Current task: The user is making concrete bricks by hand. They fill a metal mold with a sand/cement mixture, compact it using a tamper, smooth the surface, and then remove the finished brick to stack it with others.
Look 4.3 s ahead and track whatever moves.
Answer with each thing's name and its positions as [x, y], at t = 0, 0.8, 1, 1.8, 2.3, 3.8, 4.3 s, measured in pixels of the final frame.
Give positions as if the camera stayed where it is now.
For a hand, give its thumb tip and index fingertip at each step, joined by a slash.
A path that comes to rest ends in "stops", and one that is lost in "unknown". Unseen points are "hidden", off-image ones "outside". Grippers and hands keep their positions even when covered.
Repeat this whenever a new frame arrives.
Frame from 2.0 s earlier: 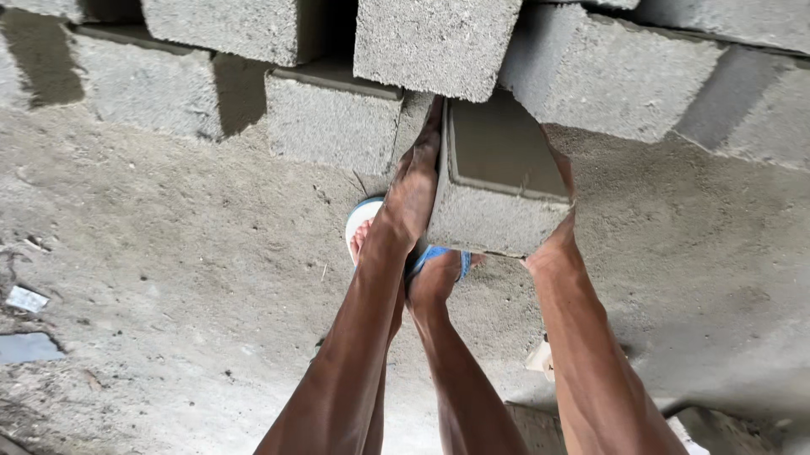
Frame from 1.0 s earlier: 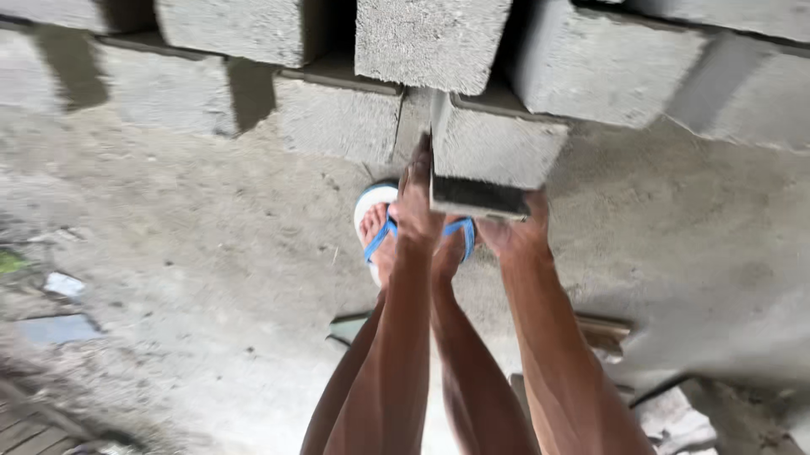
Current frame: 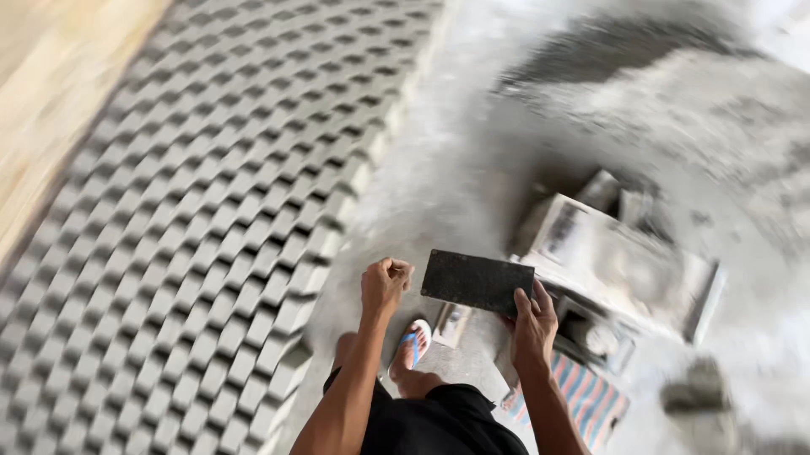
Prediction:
black rectangular base plate: [477, 281] [741, 234] [739, 257] [632, 268] [637, 272] [630, 277] hidden
metal brick mold with handles: [585, 331] [585, 331] [585, 331] [585, 331] [585, 331] [617, 286] [615, 275]
left hand: [409, 275]/[408, 276] [666, 201]/[650, 208] [702, 223]/[677, 232] [622, 256]/[613, 243] [620, 264]/[614, 254] [584, 247]/[582, 255] [597, 208]/[595, 207]
right hand: [520, 299]/[534, 287] [801, 247]/outside [808, 272]/outside [665, 282]/[670, 274] [665, 295]/[670, 289] [701, 298]/[694, 302] [713, 260]/[708, 261]

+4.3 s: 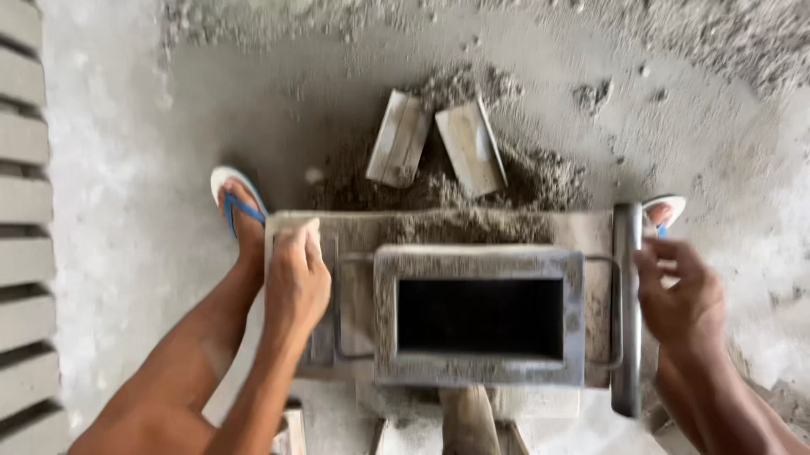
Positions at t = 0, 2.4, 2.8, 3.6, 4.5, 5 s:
ridged metal scraper plate: [399, 139] [380, 145] [408, 136] [422, 153] [495, 301] [394, 148]
ridged metal scraper plate: [471, 148] [503, 134] [495, 144] [641, 176] outside [549, 183]
left hand: [320, 237]/[331, 225] [378, 167]/[375, 161] [411, 154]/[402, 148] [421, 226]/[411, 186] [452, 319]/[467, 305] [393, 173]/[386, 155]
right hand: [632, 254]/[623, 248] [501, 154]/[503, 170] [492, 169]/[487, 176] [608, 212]/[597, 207] [601, 446]/[570, 440] [558, 184]/[563, 187]

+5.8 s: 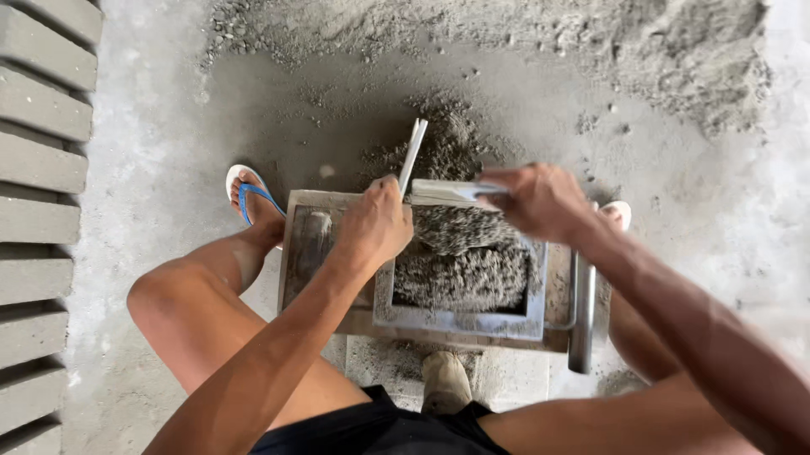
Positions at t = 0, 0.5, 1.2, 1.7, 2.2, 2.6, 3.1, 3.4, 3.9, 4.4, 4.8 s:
ridged metal scraper plate: [410, 164] [429, 218] [481, 250] [417, 223] [472, 252] [323, 263] [415, 149] [437, 150] stops
ridged metal scraper plate: [462, 193] [527, 234] [468, 292] [517, 239] [465, 320] [616, 321] [528, 159] [488, 150] stops
left hand: [402, 220]/[393, 202] [417, 299]/[411, 273] [443, 274]/[473, 263] [403, 307]/[398, 271] [430, 288]/[462, 273] [324, 290]/[315, 271] [415, 135]/[410, 133] [421, 171]/[420, 153] [459, 279]/[468, 255] [467, 298]/[479, 281] [193, 333]/[198, 314]
right hand: [497, 208]/[468, 188] [569, 311]/[531, 273] [527, 323]/[511, 324] [566, 301]/[532, 272] [528, 351]/[501, 346] [615, 339]/[620, 359] [550, 153]/[564, 152] [436, 301]/[445, 295] [463, 347]/[462, 356] [510, 314]/[500, 315] [164, 347]/[173, 356]

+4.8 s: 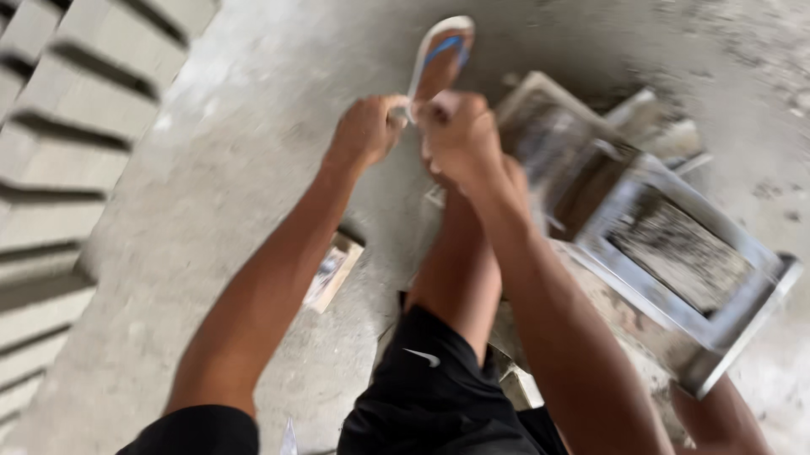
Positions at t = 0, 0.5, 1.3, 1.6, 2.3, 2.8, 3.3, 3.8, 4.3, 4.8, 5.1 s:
wooden tamper block: [332, 269] [330, 257] [715, 249] [701, 255] [691, 258] [681, 251] [676, 254] [679, 244] [692, 246] [674, 248] [682, 235]
steel pipe: [742, 326] [742, 326] [742, 326] [746, 330] outside outside outside [682, 319] [660, 366] [699, 308] [751, 318]
left hand: [403, 132]/[410, 118] [342, 263]/[330, 242] outside outside/[808, 282] [755, 333]/[788, 271] [648, 274]/[706, 214] [652, 276]/[707, 214] [638, 274]/[698, 216] [683, 288]/[738, 216] [730, 312]/[750, 266] [722, 287]/[736, 247]
right hand: [434, 123]/[431, 138] [361, 208]/[366, 212] [802, 332]/outside [757, 324]/[779, 333] outside outside outside [792, 329]/[729, 327] [770, 373]/[705, 378] [791, 384]/[759, 383] outside

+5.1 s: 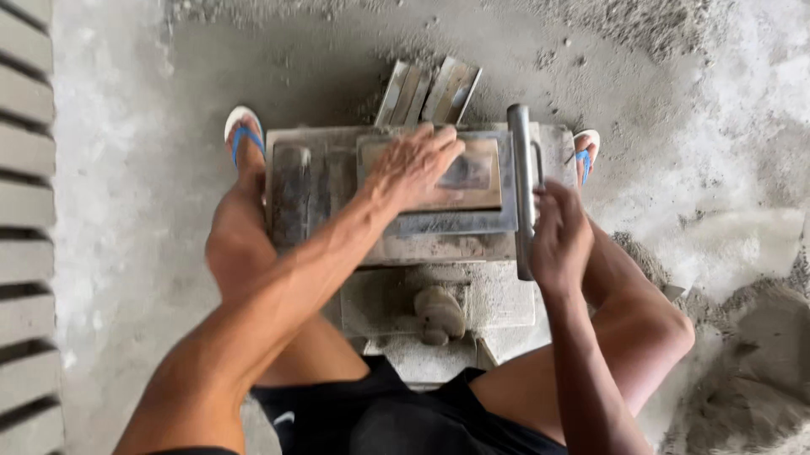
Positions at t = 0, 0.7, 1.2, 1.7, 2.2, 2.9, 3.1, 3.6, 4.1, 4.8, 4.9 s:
wooden tamper block: [437, 174] [208, 355] hidden hidden hidden hidden hidden hidden hidden hidden hidden
flat metal trowel blade: [672, 292] hidden hidden hidden hidden [647, 371] [575, 358] [655, 347] [737, 235] [558, 171] [571, 128]
left hand: [457, 199]/[445, 165] [240, 347]/[213, 330] [218, 192]/[206, 172] [435, 187]/[447, 160] [577, 160]/[560, 116] [772, 308]/[732, 300] [771, 307]/[729, 302] [775, 273]/[734, 270] [668, 169]/[662, 162] [376, 164]/[385, 139] [348, 161]/[358, 138]
right hand: [553, 213]/[544, 197] [224, 335]/[218, 314] [239, 224]/[230, 207] [451, 166]/[458, 129] [680, 169]/[681, 159] [664, 372]/[665, 379] [596, 358]/[597, 366] [662, 346]/[669, 353] [730, 260]/[752, 258] [538, 202]/[554, 191] [561, 169]/[573, 155]

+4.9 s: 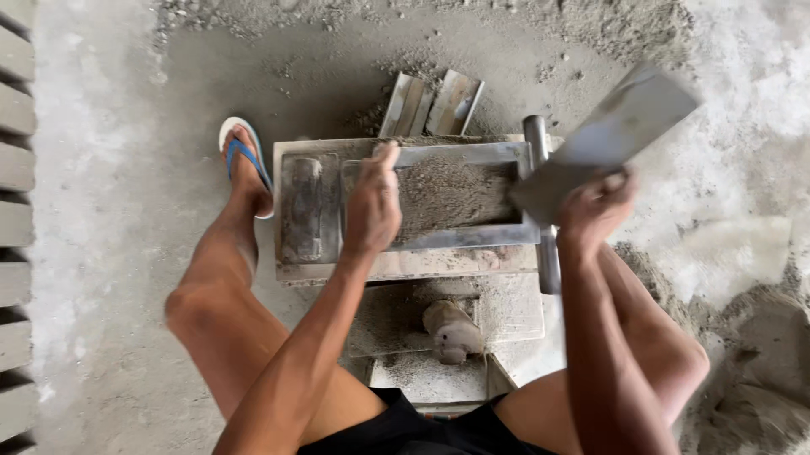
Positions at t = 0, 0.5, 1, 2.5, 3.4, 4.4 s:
flat metal trowel blade: [605, 144] [449, 201] [535, 188] [466, 204] [522, 171] [652, 195]
left hand: [387, 182]/[394, 157] [376, 179]/[386, 152] [415, 187]/[418, 159] [397, 191]/[396, 161] [420, 181]/[420, 151] [572, 198]/[586, 171]
right hand: [604, 187]/[615, 174] [454, 214]/[502, 178] [545, 201]/[575, 178] [464, 222]/[495, 233] [531, 185]/[557, 186] [657, 218]/[670, 229]

